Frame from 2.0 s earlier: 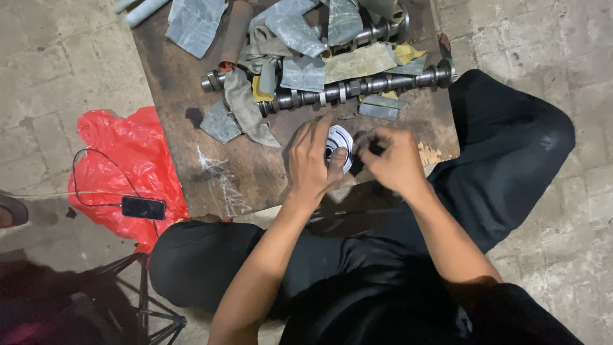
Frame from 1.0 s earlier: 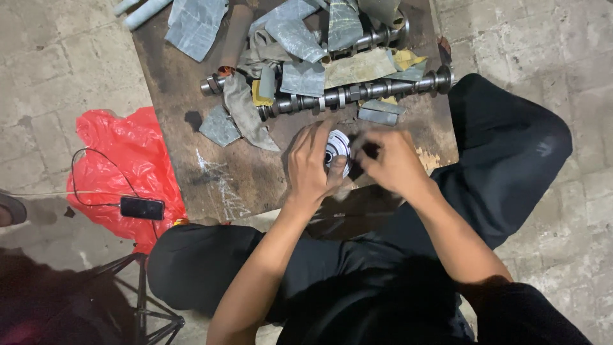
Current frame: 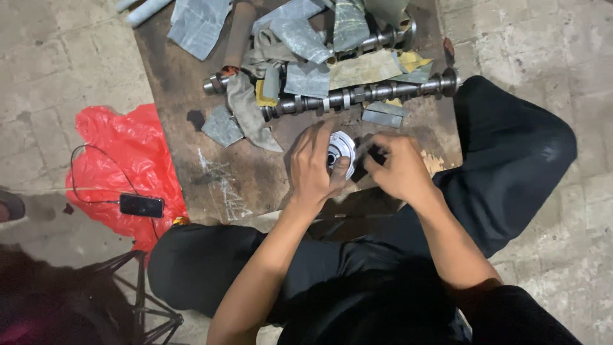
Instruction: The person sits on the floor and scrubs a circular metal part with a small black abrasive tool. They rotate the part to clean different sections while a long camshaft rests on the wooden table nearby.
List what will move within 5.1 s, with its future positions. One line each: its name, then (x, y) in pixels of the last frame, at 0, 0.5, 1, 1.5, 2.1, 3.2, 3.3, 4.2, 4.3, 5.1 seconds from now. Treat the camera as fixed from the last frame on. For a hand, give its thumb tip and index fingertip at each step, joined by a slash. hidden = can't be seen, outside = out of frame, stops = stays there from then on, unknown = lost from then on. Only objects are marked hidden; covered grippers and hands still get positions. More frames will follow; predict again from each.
small dark abrasive piece: (361, 150) (359, 152) (358, 151) (360, 155) (355, 149) (348, 136) (343, 134) (357, 149) (359, 145) (365, 155)
right hand: (368, 157)/(367, 155) (364, 162)/(361, 156) (360, 160)/(358, 154) (363, 164)/(366, 161) (357, 158)/(353, 153) (351, 145)/(355, 139) (344, 139)/(351, 131) (362, 162)/(360, 155) (357, 155)/(361, 150) (368, 163)/(367, 156)

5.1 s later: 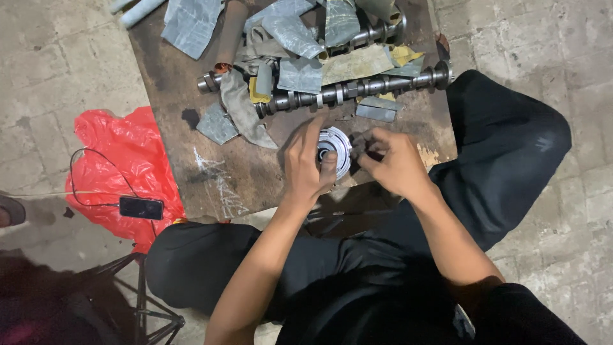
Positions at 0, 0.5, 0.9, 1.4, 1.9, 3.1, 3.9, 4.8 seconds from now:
small dark abrasive piece: (358, 149) (359, 150) (355, 141) (346, 131) (350, 134) (346, 131) (353, 144) (345, 141)
left hand: (334, 153)/(328, 113) (351, 144)/(335, 115) (352, 169)/(338, 117) (343, 163)/(337, 114) (346, 161)/(338, 116) (345, 159)/(339, 117) (345, 158)/(339, 115) (340, 163)/(334, 114)
right hand: (362, 157)/(360, 150) (364, 164)/(362, 152) (358, 149)/(351, 142) (348, 140)/(344, 135) (351, 143)/(348, 137) (349, 140)/(346, 134) (352, 153)/(351, 149) (341, 151)/(344, 151)

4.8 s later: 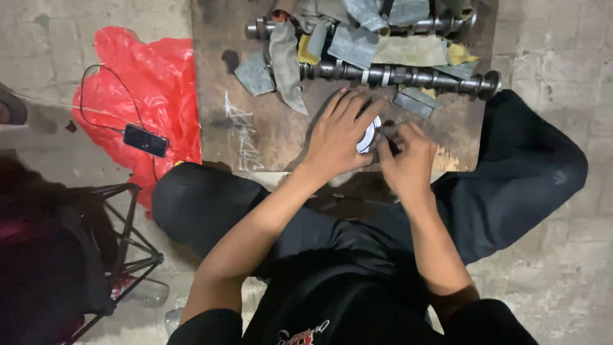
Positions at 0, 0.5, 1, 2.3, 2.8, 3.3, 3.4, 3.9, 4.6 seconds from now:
left hand: (369, 152)/(384, 100) (376, 151)/(389, 101) (377, 153)/(389, 98) (371, 151)/(389, 88) stops

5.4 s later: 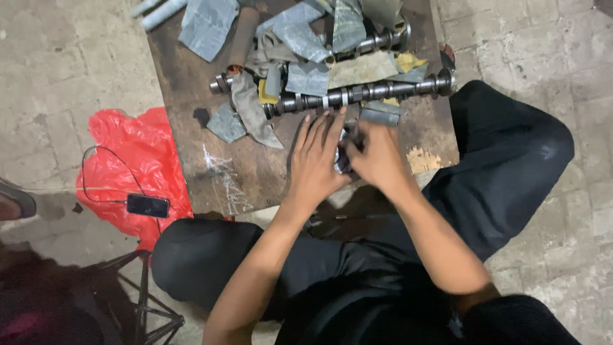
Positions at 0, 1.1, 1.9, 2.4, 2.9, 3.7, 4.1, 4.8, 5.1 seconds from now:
small dark abrasive piece: (350, 137) (346, 135) (354, 145) (352, 146) (352, 139) (346, 141) (351, 145) (343, 154) (363, 154)
left hand: (354, 165)/(343, 107) (355, 161)/(340, 106) (354, 161)/(341, 108) (353, 164)/(341, 110) (358, 167)/(342, 108) (346, 149)/(345, 140) (349, 155)/(348, 151) (344, 159)/(343, 153) (332, 148)/(336, 142)
right hand: (349, 145)/(352, 143) (341, 145)/(349, 138) (352, 153)/(358, 155) (347, 151)/(354, 152) (350, 148)/(355, 150) (355, 152)/(355, 142) (355, 146)/(354, 141) (348, 162)/(347, 153) (367, 156)/(366, 155)

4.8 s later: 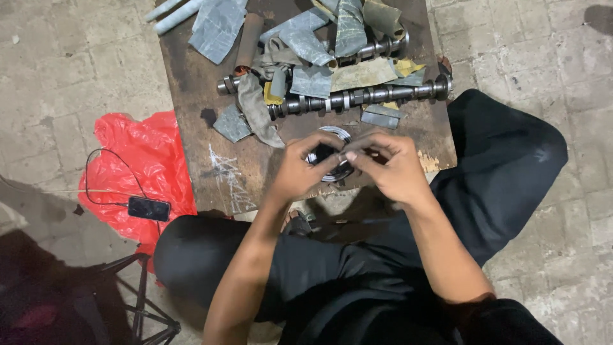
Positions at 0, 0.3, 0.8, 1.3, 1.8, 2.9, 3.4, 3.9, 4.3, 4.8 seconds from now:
small dark abrasive piece: (344, 151) (363, 153) (362, 142) (361, 144) (357, 141) (361, 149) (362, 152) (359, 151) (365, 159) (363, 168)
left hand: (345, 156)/(344, 150) (333, 146)/(337, 140) (341, 139)/(345, 125) (342, 136)/(343, 124) (341, 139)/(344, 126) (340, 139)/(344, 121) (341, 142)/(346, 121) (350, 165)/(351, 118) (349, 185)/(353, 124) (345, 188)/(349, 133)
right hand: (349, 158)/(348, 151) (367, 155)/(366, 154) (362, 150)/(363, 146) (359, 153)/(361, 147) (357, 147)/(357, 145) (360, 160)/(362, 156) (362, 164)/(364, 162) (360, 160)/(361, 156) (368, 164)/(372, 160) (361, 177)/(365, 171)

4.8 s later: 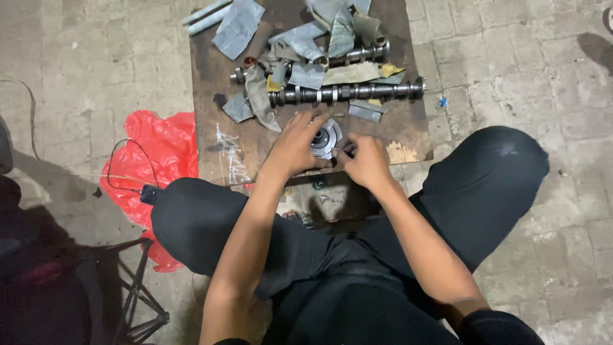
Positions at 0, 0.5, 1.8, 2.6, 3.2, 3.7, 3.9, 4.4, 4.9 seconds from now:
small dark abrasive piece: (340, 148) (341, 126) (342, 116) (337, 130) (333, 127) (332, 121) (333, 121) (332, 128) (332, 132)
left hand: (325, 167)/(329, 117) (325, 168)/(322, 115) (339, 156)/(312, 109) (327, 157)/(320, 107) stops
right hand: (338, 155)/(342, 151) (345, 136)/(342, 125) (340, 125)/(340, 119) (336, 139)/(336, 134) (334, 135)/(337, 131) (336, 129)/(335, 127) (337, 129)/(336, 127) (336, 135)/(333, 133) (334, 141)/(341, 138)

